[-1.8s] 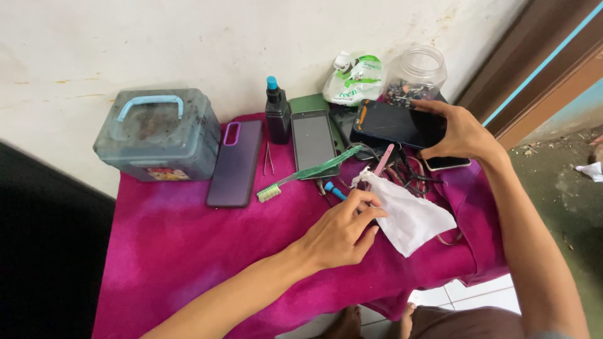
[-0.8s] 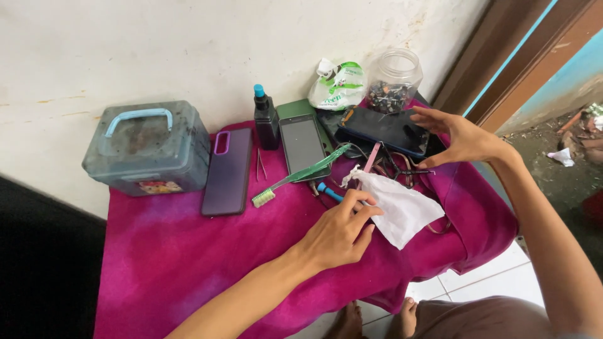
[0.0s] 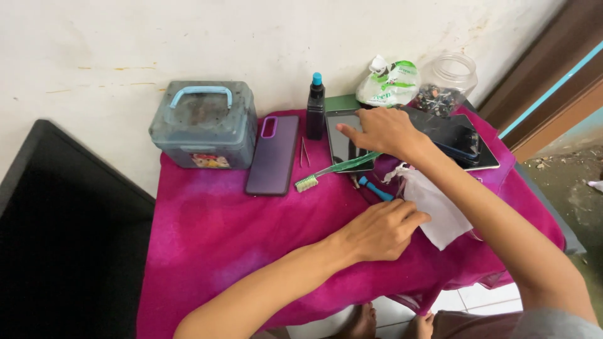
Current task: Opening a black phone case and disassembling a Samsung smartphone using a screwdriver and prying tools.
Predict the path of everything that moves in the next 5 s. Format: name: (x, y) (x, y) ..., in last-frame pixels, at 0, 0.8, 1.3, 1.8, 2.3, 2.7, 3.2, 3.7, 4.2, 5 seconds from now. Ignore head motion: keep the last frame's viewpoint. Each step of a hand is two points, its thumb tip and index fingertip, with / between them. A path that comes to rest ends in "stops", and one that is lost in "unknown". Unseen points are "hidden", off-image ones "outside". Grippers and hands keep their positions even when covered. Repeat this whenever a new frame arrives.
black Samsung smartphone: (347, 140) (344, 140) (343, 145) (359, 131) (460, 98) (488, 163) (407, 194) (388, 197) (368, 180) (374, 189)
green toothbrush: (336, 168) (336, 168) (336, 202) (333, 224) (323, 213) (394, 167) stops
white cloth pouch: (435, 210) (435, 210) (435, 210) (435, 210) (435, 210) (435, 210) (435, 210) (435, 210) (438, 210) (414, 179)
left hand: (411, 226)/(423, 220) (405, 218)/(414, 205) (403, 210)/(383, 174) (405, 211)/(396, 179) (402, 196)/(396, 168) (440, 223)/(428, 190) (380, 176)/(415, 184) (346, 163)/(411, 176) (328, 150)/(384, 151) (329, 153)/(395, 156)
right hand: (340, 129)/(357, 119) (323, 157)/(357, 117) (323, 159)/(360, 125) (341, 149)/(373, 109) (460, 113)/(437, 97) (532, 166)/(477, 145) (439, 194)/(417, 197) (412, 228)/(405, 206) (447, 210)/(442, 196) (412, 158)/(405, 181)

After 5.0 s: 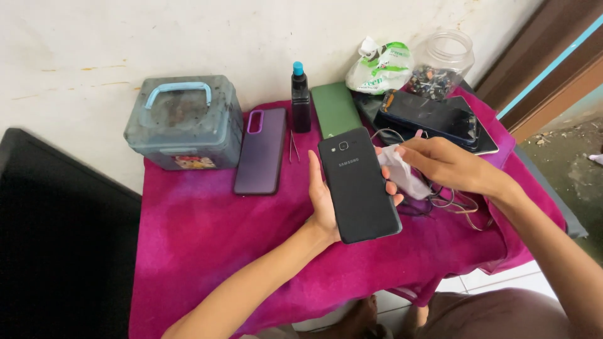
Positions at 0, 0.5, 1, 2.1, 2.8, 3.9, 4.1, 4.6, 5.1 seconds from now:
black Samsung smartphone: (359, 186) (373, 186) (371, 189) (375, 187) (370, 186) (369, 186) (371, 188) (374, 190) (370, 188)
white cloth pouch: (401, 172) (308, 185) (320, 215) stops
long pink tweezers: (412, 146) (412, 146) (397, 171) (413, 199) (426, 222) (387, 228) (410, 263) (406, 270) (419, 248)
left hand: (311, 149)/(379, 150) (313, 141)/(407, 142) (351, 158)/(379, 161) (406, 218)/(377, 167) (403, 212)/(382, 165) (404, 208)/(362, 165) (396, 215)/(362, 169) (396, 211)/(362, 173) (392, 213)/(355, 171)
right hand: (398, 150)/(393, 174) (410, 180)/(391, 178) (410, 170)/(389, 167) (405, 213)/(408, 198) (411, 229)/(419, 210) (400, 263)/(394, 243) (385, 248)/(383, 235) (397, 258)/(384, 240) (399, 235)/(386, 226)

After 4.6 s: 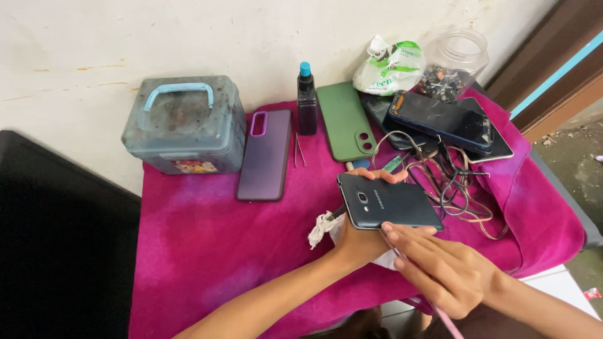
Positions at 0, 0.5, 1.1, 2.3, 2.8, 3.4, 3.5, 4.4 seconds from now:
long pink tweezers: (424, 290) (438, 267) (420, 293) (426, 290) (442, 282) (438, 288) (444, 280) (449, 282)
left hand: (412, 226)/(375, 183) (408, 227)/(367, 181) (415, 234)/(379, 187) (412, 232)/(375, 185) (415, 231)/(377, 186) (422, 231)/(373, 186) stops
right hand: (414, 277)/(400, 258) (417, 253)/(403, 244) (408, 268)/(398, 263) (400, 255)/(398, 238) (408, 260)/(397, 244) (411, 266)/(397, 250) (408, 267)/(400, 247) (407, 269)/(400, 253)

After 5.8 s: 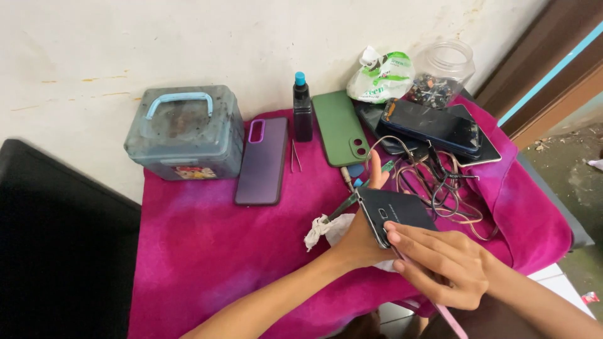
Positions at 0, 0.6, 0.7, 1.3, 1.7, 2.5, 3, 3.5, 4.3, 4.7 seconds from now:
black Samsung smartphone: (396, 213) (408, 219) (407, 219) (411, 232) (386, 213) (379, 206) (375, 204) (368, 202) (366, 199) (364, 198)
long pink tweezers: (429, 293) (417, 306) (421, 305) (443, 295) (459, 287) (467, 276) (454, 287) (454, 275) (457, 281) (451, 272)
left hand: (420, 242)/(370, 156) (371, 214)/(413, 166) (370, 199)/(407, 169) (372, 217)/(416, 211) (358, 208)/(419, 187) (354, 212)/(364, 157) (362, 223)/(387, 173) (366, 225)/(373, 169) (383, 219)/(337, 157) (385, 223)/(324, 157)
right hand: (403, 263)/(402, 261) (397, 279)/(390, 275) (400, 275)/(393, 276) (451, 307)/(427, 295) (448, 281)/(427, 267) (425, 267)/(434, 250) (437, 284)/(421, 256) (430, 260)/(422, 246) (437, 259)/(420, 238) (438, 253)/(417, 232)

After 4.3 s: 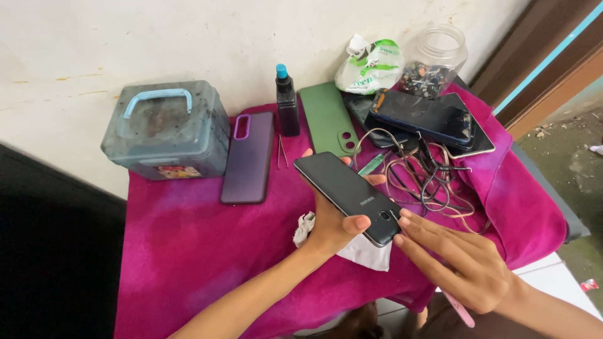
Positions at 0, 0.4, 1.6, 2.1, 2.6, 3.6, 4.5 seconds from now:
long pink tweezers: (438, 282) (432, 273) (437, 266) (436, 255) (436, 254) (446, 289) (435, 267)
left hand: (365, 218)/(320, 153) (366, 222)/(305, 153) (349, 207)/(324, 146) (351, 199)/(317, 153) (348, 196)/(320, 154) (355, 200)/(334, 157) (360, 217)/(321, 153)
right hand: (419, 259)/(401, 238) (420, 253)/(399, 231) (416, 250)/(402, 238) (408, 240)/(403, 233) (408, 239)/(404, 231) (427, 275)/(426, 270) (405, 242)/(403, 234)

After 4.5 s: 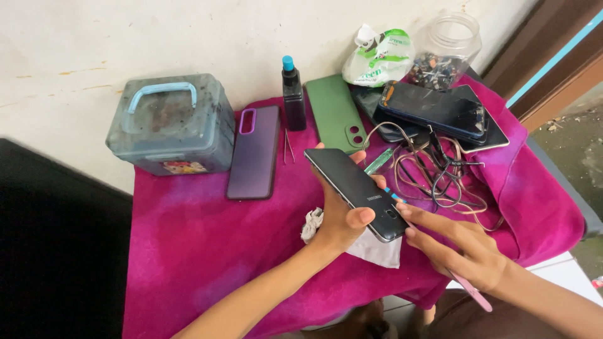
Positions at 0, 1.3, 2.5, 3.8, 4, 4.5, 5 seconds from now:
long pink tweezers: (445, 265) (453, 252) (465, 266) (452, 280) (468, 276) (463, 274) (431, 293)
left hand: (367, 213)/(327, 147) (362, 206)/(328, 151) (354, 194)/(331, 150) (359, 204)/(327, 148) (358, 206)/(329, 148) (359, 209)/(328, 148) (363, 219)/(333, 143)
right hand: (414, 238)/(411, 230) (413, 244)/(415, 224) (437, 260)/(430, 244) (429, 262)/(412, 233) (433, 253)/(413, 232) (431, 259)/(418, 249) (414, 284)/(403, 270)

